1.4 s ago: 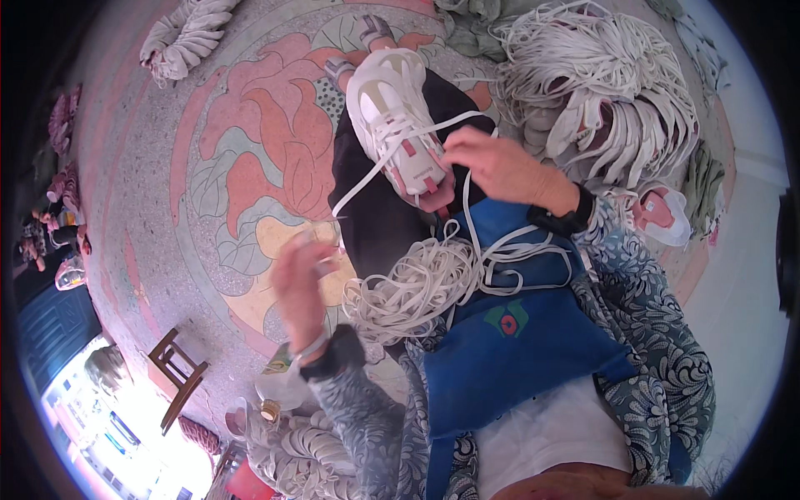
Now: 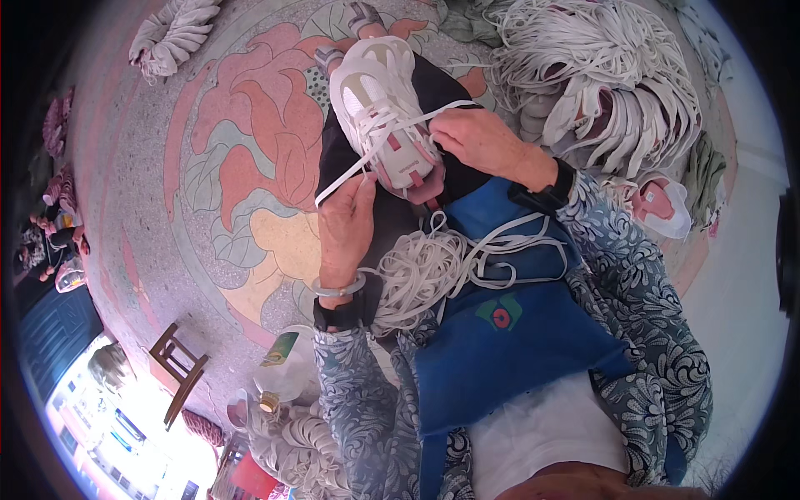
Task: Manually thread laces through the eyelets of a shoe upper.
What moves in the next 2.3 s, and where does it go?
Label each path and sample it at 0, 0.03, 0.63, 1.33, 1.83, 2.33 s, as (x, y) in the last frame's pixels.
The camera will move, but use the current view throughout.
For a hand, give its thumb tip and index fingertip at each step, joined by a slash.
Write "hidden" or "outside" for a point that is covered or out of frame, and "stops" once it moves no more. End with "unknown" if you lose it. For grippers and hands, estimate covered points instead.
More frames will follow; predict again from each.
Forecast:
left hand: (371, 183)/(372, 175) (373, 183)/(373, 175) (342, 212)/(341, 197) (353, 167)/(356, 177) (358, 171)/(364, 171) (367, 156)/(363, 163)
right hand: (443, 144)/(444, 137) (439, 139)/(440, 133) (473, 151)/(479, 152) (424, 123)/(424, 115) (439, 118)/(441, 117) (433, 130)/(439, 125)

